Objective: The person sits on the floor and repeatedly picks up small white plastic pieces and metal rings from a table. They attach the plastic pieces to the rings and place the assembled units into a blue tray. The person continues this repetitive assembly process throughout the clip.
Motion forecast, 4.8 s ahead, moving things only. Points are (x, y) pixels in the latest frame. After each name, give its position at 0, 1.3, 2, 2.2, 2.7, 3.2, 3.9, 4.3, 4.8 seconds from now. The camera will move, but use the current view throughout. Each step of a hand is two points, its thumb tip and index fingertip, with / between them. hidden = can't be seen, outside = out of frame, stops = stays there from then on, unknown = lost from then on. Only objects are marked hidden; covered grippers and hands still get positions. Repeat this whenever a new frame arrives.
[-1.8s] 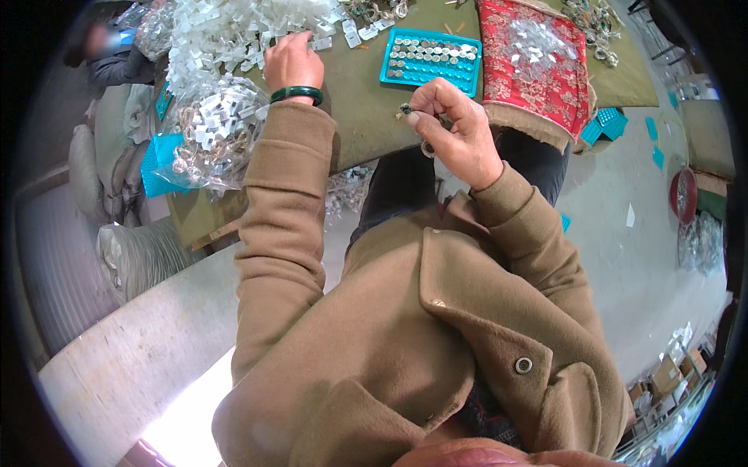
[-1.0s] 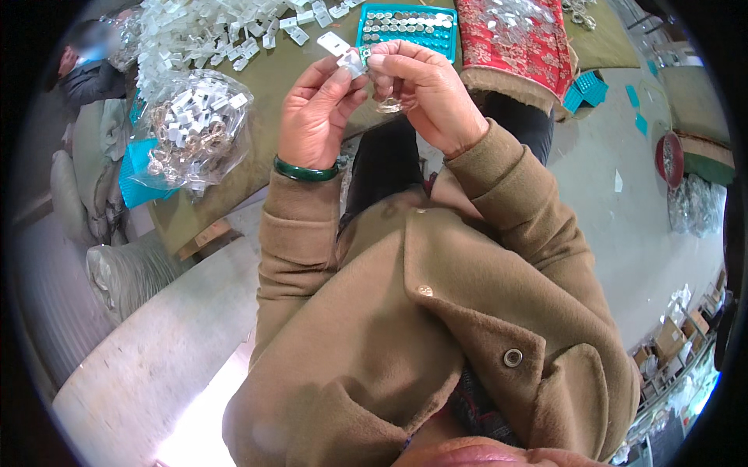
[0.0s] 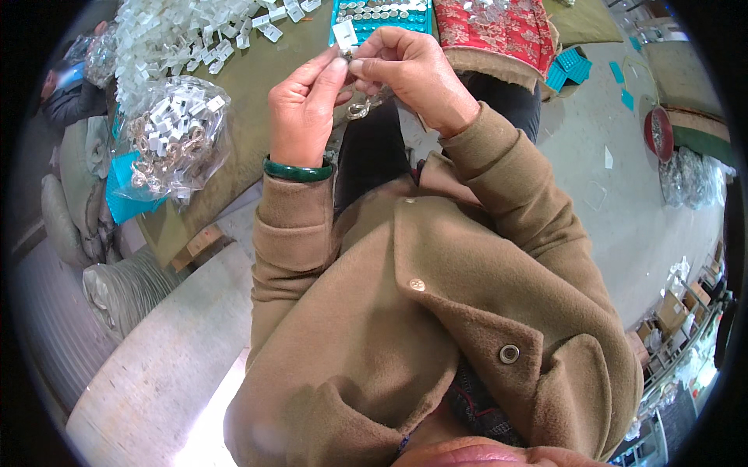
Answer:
white hinged plastic battery case: (346, 41) (337, 56) (325, 55) (332, 54) (311, 55) (308, 48) (324, 41) (328, 42) (329, 45)
metallic figure-eight LED ornament: (361, 107) (375, 103) (371, 85) (369, 81) (347, 72) (348, 74) (351, 76) stops
left hand: (340, 63)/(342, 46) (338, 61)/(343, 54) (311, 60)/(331, 46) (311, 61)/(332, 48) (316, 65)/(322, 57) (307, 60)/(319, 49) (318, 58)/(329, 45) (331, 61)/(330, 48) (326, 65)/(334, 54)
right hand: (356, 64)/(355, 63) (359, 80)/(355, 67) (367, 61)/(370, 53) (366, 59)/(368, 46) (347, 29)/(348, 23) (344, 32)/(340, 25) (335, 50)/(336, 37) (338, 55)/(345, 44) (339, 57)/(342, 48)

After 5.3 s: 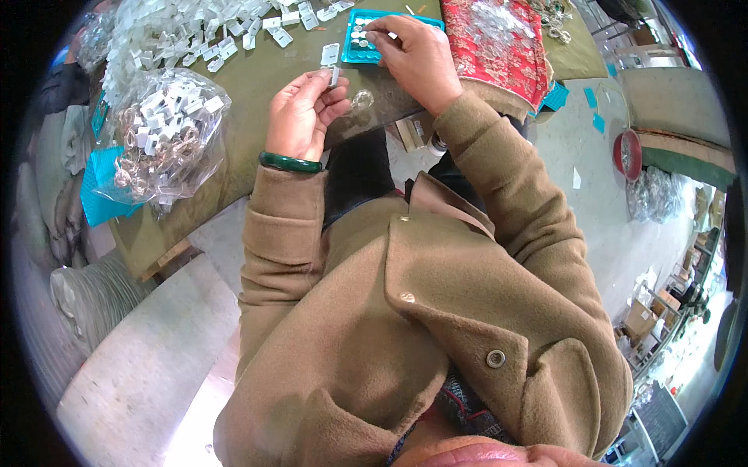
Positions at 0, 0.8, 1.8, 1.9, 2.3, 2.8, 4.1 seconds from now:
white hinged plastic battery case: (331, 63) (353, 61) (372, 71) (372, 72) (385, 86) (399, 90) (436, 85)
metallic figure-eight LED ornament: (361, 102) (374, 104) (385, 124) (386, 126) (401, 127) (406, 134) (417, 136)
left hand: (321, 73)/(334, 72) (350, 78)/(358, 70) (354, 85)/(369, 78) (349, 85)/(365, 77) (359, 89)/(371, 79) (373, 88)/(393, 82) (435, 85)/(446, 87)
right hand: (373, 37)/(372, 30) (368, 68)/(365, 56) (374, 67)/(368, 78) (376, 68)/(366, 80) (393, 77)/(369, 69) (411, 76)/(389, 72) (492, 60)/(492, 51)

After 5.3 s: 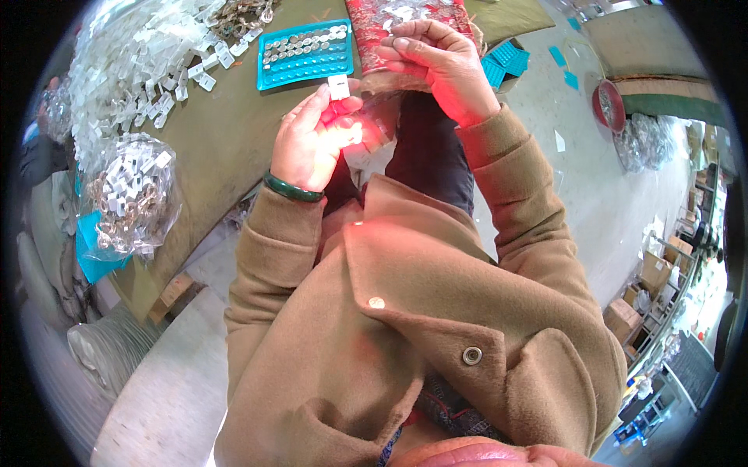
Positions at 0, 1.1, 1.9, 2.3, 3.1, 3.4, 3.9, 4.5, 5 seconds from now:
white hinged plastic battery case: (339, 89) (312, 96) (234, 98) (194, 110) (223, 112) hidden hidden hidden (229, 139)
metallic figure-eight LED ornament: (348, 134) (314, 148) (255, 139) (232, 115) (248, 123) (255, 126) hidden hidden hidden
white hinged plastic battery case: hidden hidden hidden hidden (245, 47) (245, 47) (245, 47) (218, 54) (251, 92)
metallic figure-eight LED ornament: hidden hidden hidden (238, 58) (260, 99) (270, 117) (259, 128) (272, 119) (279, 129)
left hand: (319, 87)/(349, 83) (295, 91)/(317, 94) (229, 87)/(243, 83) (204, 83)/(207, 77) (238, 85)/(238, 83) (244, 88)/(242, 85) (257, 94)/(262, 92) (225, 60)/(221, 60) (236, 97)/(244, 81)
right hand: (406, 39)/(398, 35) (330, 90)/(326, 84) (233, 30)/(234, 24) (227, 42)/(225, 40) (235, 59)/(237, 57) (245, 76)/(250, 73) (271, 64)/(275, 59) (257, 79)/(262, 75) (256, 87)/(259, 81)

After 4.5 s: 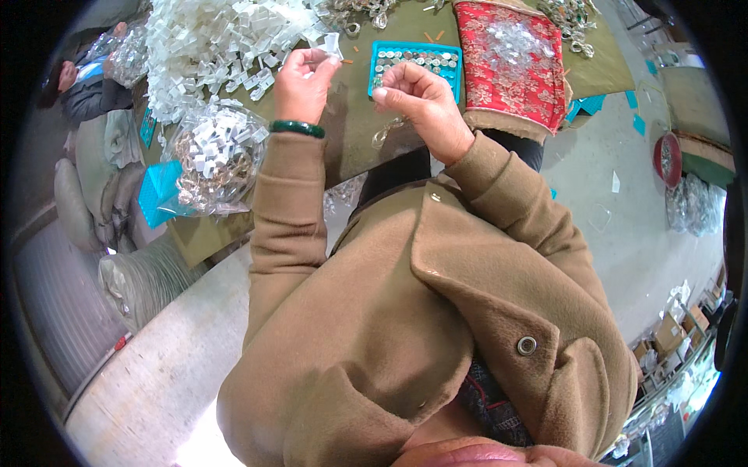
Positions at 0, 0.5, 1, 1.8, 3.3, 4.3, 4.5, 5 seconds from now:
white hinged plastic battery case: hidden (339, 137) (348, 144) hidden (378, 130) (394, 121) hidden hidden
white hinged plastic battery case: (330, 48) (367, 101) (359, 96) (381, 91) (392, 86) (416, 76) (420, 78) (425, 82)
metallic figure-eight LED ornament: (386, 133) (388, 141) (384, 154) (392, 160) (422, 126) (436, 118) (436, 119) (427, 120)
left hand: (337, 56)/(330, 52) (353, 103)/(360, 87) (353, 110)/(361, 92) (376, 113)/(371, 93) (386, 98)/(392, 90) (410, 92)/(416, 84) (413, 97)/(418, 85) (420, 105)/(417, 85)
right hand: (377, 93)/(381, 89) (374, 98)/(376, 93) (383, 103)/(379, 105) (384, 113)/(381, 109) (458, 69)/(459, 62) (444, 68)/(446, 57) (435, 90)/(443, 79) (430, 106)/(436, 98)

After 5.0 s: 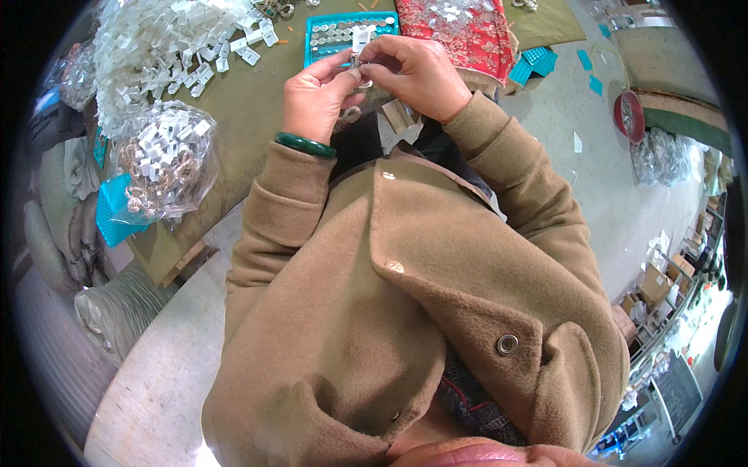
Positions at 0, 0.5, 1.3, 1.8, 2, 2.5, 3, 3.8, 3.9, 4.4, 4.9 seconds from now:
metallic figure-eight LED ornament: (348, 117) (343, 125) (349, 129) (351, 123) (352, 121) (353, 124) (353, 134) (369, 146) (371, 145) (364, 136) (357, 128)
white hinged plastic battery case: (360, 47) (352, 51) (350, 58) (343, 50) (346, 46) (347, 50) (346, 54) (343, 67) (346, 67) (367, 69) (375, 73)
metallic figure-eight LED ornament: (366, 84) (364, 88) (370, 92) (365, 87) (367, 82) (352, 96) (361, 100) (367, 119) (362, 102) (367, 101) (371, 124)
left hand: (357, 71)/(354, 53) (351, 70)/(348, 56) (345, 69)/(349, 66) (339, 60)/(347, 59) (343, 62)/(349, 56) (349, 68)/(350, 56) (340, 71)/(347, 63) (321, 65)/(336, 62) (323, 64)/(343, 62) (359, 72)/(371, 66) (368, 70)/(384, 68)
right hand: (367, 68)/(373, 59) (364, 60)/(371, 50) (380, 47)/(371, 43) (376, 35)/(371, 29) (369, 45)/(364, 32) (362, 63)/(358, 55) (350, 52)/(348, 61) (348, 84)/(329, 59) (348, 78)/(334, 56) (433, 41)/(433, 34) (437, 34)/(442, 30)

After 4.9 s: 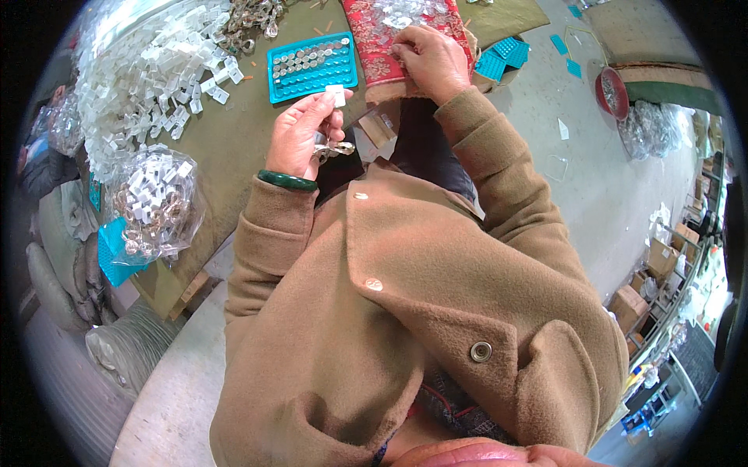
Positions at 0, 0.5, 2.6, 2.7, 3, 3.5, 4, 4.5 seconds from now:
metallic figure-eight LED ornament: hidden hidden hidden hidden hidden (243, 47) (250, 59) (254, 119)
left hand: (327, 95)/(344, 91) (304, 92)/(331, 86) (156, 168)/(155, 153) (152, 176)/(149, 160) (174, 172)/(159, 163) (129, 190)/(131, 179) (185, 148)/(198, 129) (241, 114)/(246, 100)
right hand: (395, 46)/(400, 41) (380, 50)/(368, 47) (248, 49)/(249, 47) (248, 49)/(249, 46) (248, 47)/(253, 43) (244, 31)/(246, 30) (256, 38)/(252, 31) (256, 107)/(241, 105)

